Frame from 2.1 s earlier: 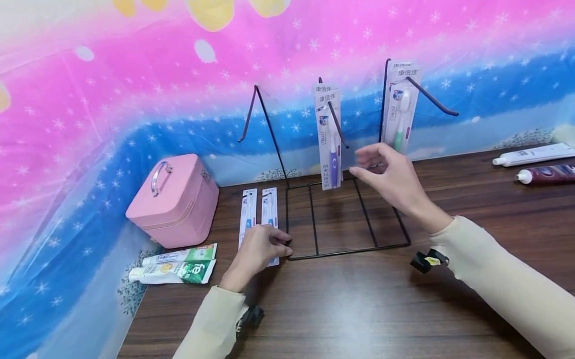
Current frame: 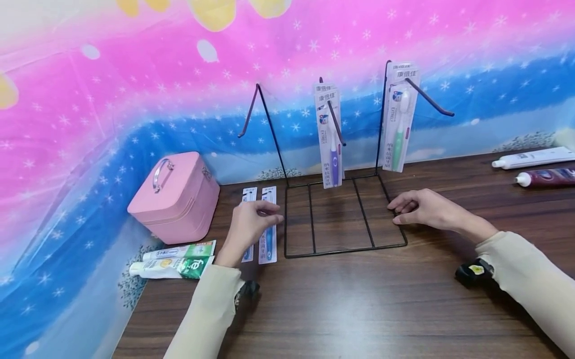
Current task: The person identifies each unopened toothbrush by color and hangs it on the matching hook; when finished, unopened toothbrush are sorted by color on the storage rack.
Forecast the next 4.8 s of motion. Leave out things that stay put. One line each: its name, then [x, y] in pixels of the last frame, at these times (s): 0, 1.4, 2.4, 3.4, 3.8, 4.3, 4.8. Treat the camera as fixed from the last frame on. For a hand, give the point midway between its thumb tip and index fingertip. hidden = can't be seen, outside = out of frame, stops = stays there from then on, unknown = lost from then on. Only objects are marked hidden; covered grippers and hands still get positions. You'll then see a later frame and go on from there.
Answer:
packaged blue toothbrush: [269, 227] [270, 225] [273, 194] [267, 162] [267, 157] [264, 148] [266, 141]
left hand: [276, 212] [265, 198] [268, 167] [259, 140] [254, 136] [251, 130] [254, 124]

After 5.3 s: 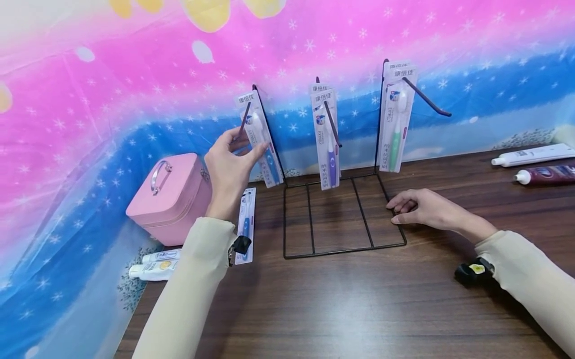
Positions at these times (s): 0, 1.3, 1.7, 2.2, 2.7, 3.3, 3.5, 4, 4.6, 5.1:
packaged blue toothbrush: [246, 224] [246, 224] [246, 225] [246, 224] [248, 220] [247, 206] [245, 200] [253, 189] [256, 173] [256, 166]
left hand: [254, 138] [240, 194] [244, 200] [244, 200] [244, 192] [240, 177] [239, 173] [252, 163] [253, 149] [251, 144]

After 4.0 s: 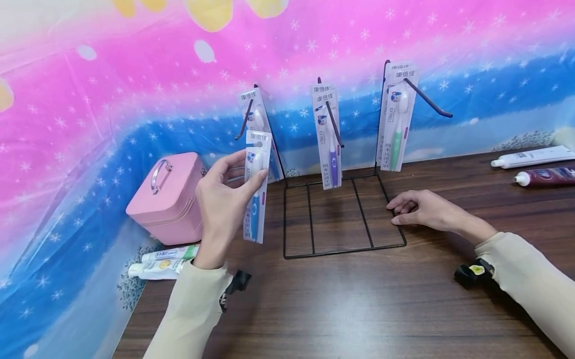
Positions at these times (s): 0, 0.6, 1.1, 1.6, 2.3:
packaged blue toothbrush: [256, 188] [260, 173] [259, 167] [259, 162] [263, 151]
left hand: [253, 163] [254, 149] [252, 143] [248, 139] [249, 134]

